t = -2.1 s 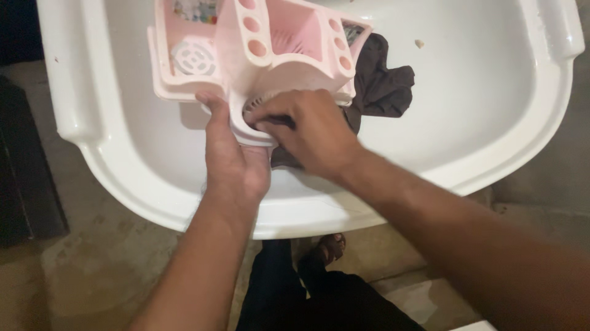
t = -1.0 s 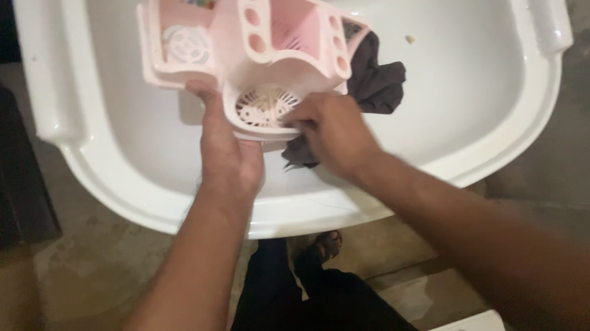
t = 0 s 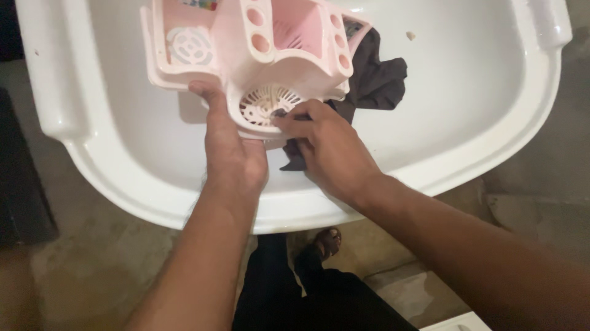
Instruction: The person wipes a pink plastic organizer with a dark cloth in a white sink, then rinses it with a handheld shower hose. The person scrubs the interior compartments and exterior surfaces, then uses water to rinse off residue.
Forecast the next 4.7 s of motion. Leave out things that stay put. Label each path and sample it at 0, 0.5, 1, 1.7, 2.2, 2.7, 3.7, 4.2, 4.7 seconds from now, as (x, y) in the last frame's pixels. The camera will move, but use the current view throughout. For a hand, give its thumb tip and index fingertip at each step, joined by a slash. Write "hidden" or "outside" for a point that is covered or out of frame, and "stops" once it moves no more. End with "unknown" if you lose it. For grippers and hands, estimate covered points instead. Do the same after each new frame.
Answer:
dark cloth: (371, 81) (373, 82) (375, 82) (373, 76) (376, 76) (373, 78) (377, 71) (388, 82) (382, 86)
left hand: (192, 87)/(234, 73) (196, 87)/(237, 76) (201, 90)/(239, 81) (200, 92)/(241, 79) (200, 97)/(238, 84) (202, 102)/(237, 91) (202, 100)/(239, 95) (205, 90)/(240, 80) (202, 91)/(238, 74)
right hand: (302, 144)/(272, 122) (301, 132)/(275, 115) (296, 137)/(279, 111) (296, 144)/(273, 110) (296, 110)/(295, 106) (294, 128)/(297, 124) (299, 120)/(284, 114) (324, 128)/(311, 118) (312, 127)/(299, 119)

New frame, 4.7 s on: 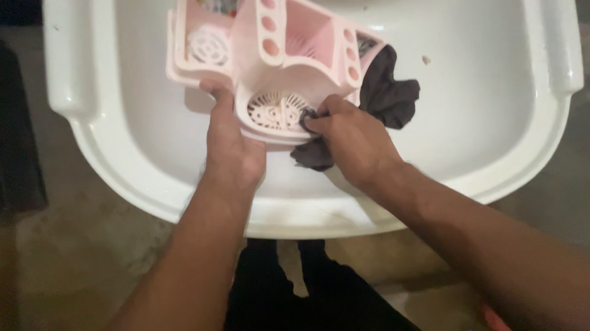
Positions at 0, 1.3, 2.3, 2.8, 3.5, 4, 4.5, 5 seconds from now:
pink plastic organizer: (275, 63) (271, 65) (264, 56) (273, 64) (272, 66) (267, 65) (275, 76) (278, 77)
dark cloth: (383, 97) (381, 93) (384, 83) (382, 95) (383, 94) (387, 97) stops
left hand: (204, 83)/(243, 70) (203, 92)/(240, 79) (197, 89)/(238, 73) (205, 91)/(241, 82) (205, 91)/(246, 78) (208, 97)/(246, 89) (209, 101)/(244, 89) (209, 99)/(249, 88)
right hand: (309, 131)/(297, 122) (301, 131)/(288, 112) (301, 127)/(284, 108) (293, 148)/(274, 112) (293, 140)/(273, 119) (286, 120)/(283, 102) (313, 149)/(286, 118) (296, 132)/(280, 118)

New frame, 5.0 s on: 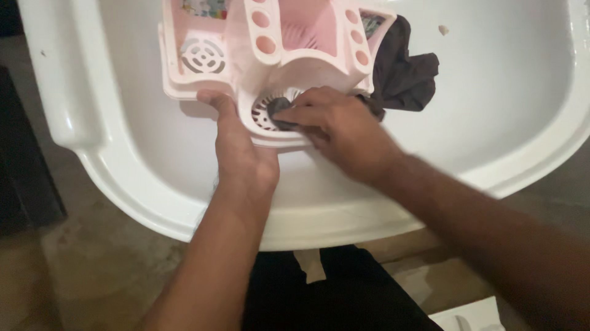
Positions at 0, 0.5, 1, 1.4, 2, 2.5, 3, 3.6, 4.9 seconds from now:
pink plastic organizer: (272, 59) (269, 61) (271, 60) (274, 59) (272, 59) (268, 62) (272, 58) (267, 55) (256, 36)
dark cloth: (400, 75) (402, 78) (400, 76) (402, 75) (395, 76) (392, 78) (391, 78) (397, 74) (401, 49)
left hand: (199, 94)/(242, 75) (195, 93)/(235, 75) (194, 94)/(236, 82) (196, 91)/(234, 87) (194, 91)/(243, 93) (191, 89)/(239, 90) (185, 85)/(232, 92) (186, 88)/(237, 91) (198, 75)/(226, 71)
right hand: (299, 122)/(280, 108) (302, 120)/(283, 108) (326, 130)/(296, 119) (326, 127)/(299, 118) (291, 131)/(268, 123) (284, 127)/(269, 124) (312, 133)/(293, 122) (283, 118)/(273, 104) (300, 83)/(291, 66)

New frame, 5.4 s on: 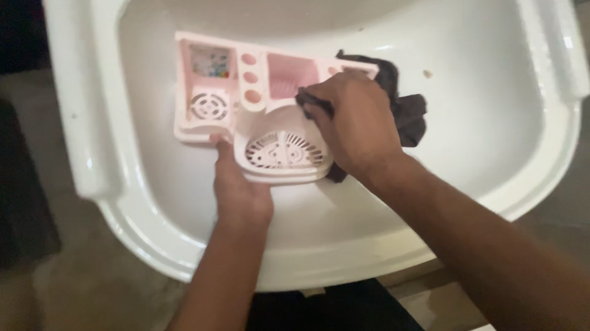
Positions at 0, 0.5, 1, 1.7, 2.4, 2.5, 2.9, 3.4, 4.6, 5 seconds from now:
pink plastic organizer: (267, 105) (267, 107) (258, 105) (252, 98) (251, 96) (257, 109) (250, 105) (257, 116) (253, 77) (278, 67)
dark cloth: (404, 114) (397, 105) (313, 127) (404, 103) (396, 109) (398, 112) (395, 112) (400, 109) (395, 52) (457, 99)
left hand: (218, 138)/(240, 123) (216, 137)/(243, 123) (212, 135)/(239, 119) (213, 116)/(243, 111) (260, 140)/(237, 138) (253, 144)/(228, 143) (247, 148)/(215, 144) (246, 148)/(219, 147) (238, 133)/(249, 127) (244, 137)/(253, 130)
right hand: (309, 108)/(308, 102) (298, 114)/(292, 100) (345, 107)/(361, 81) (316, 151)/(316, 93) (296, 131)/(268, 90) (309, 129)/(283, 96) (292, 127)/(277, 116) (338, 119)/(307, 92) (321, 68)/(319, 62) (470, 87)/(429, 84)

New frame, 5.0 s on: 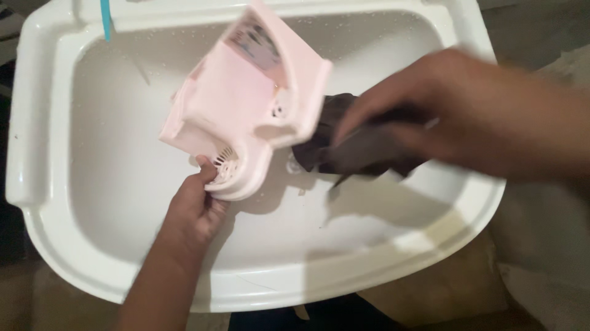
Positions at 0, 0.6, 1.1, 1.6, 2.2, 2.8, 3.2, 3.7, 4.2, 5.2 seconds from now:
pink plastic organizer: (244, 103) (238, 96) (261, 103) (247, 107) (256, 110) (254, 114) (259, 111) (262, 112) (265, 110) (257, 66)
dark cloth: (360, 147) (313, 108) (353, 133) (305, 154) (341, 132) (288, 164) (330, 135) (332, 135) (335, 137) (303, 144)
left hand: (209, 167)/(220, 160) (211, 157)/(219, 152) (217, 139)/(227, 142) (214, 129)/(223, 137) (214, 135)/(228, 152) (214, 132)/(235, 162) (215, 136)/(236, 163) (223, 153)/(235, 170) (221, 152)/(235, 168) (230, 92)/(175, 46)
right hand: (369, 136)/(334, 132) (315, 104)/(297, 72) (387, 89)/(377, 67) (297, 143)/(300, 116) (270, 150)/(271, 137) (273, 153)/(276, 142) (247, 157)/(254, 146) (236, 165)/(240, 152) (235, 167)/(240, 155) (323, 143)/(325, 110)

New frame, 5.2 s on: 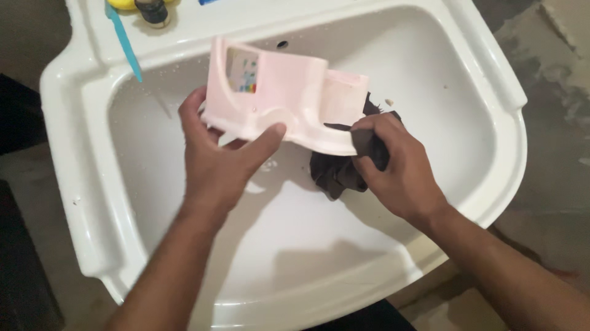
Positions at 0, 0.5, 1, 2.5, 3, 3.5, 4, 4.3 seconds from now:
pink plastic organizer: (281, 97) (290, 56) (231, 50) (264, 122) stops
dark cloth: (346, 164) (388, 123) (322, 103) (371, 121) stops
left hand: (278, 128)/(212, 93) (328, 113)/(242, 14) (277, 94)/(168, 14) (265, 172)/(216, 122) (418, 85)/(395, 97) (418, 27)/(400, 38) outside outside
right hand: (359, 159)/(357, 130) (467, 36)/(465, 20) (348, 106)/(301, 81) (466, 87)/(406, 97) (551, 55)/(484, 73) (510, 25)/(481, 30) outside outside

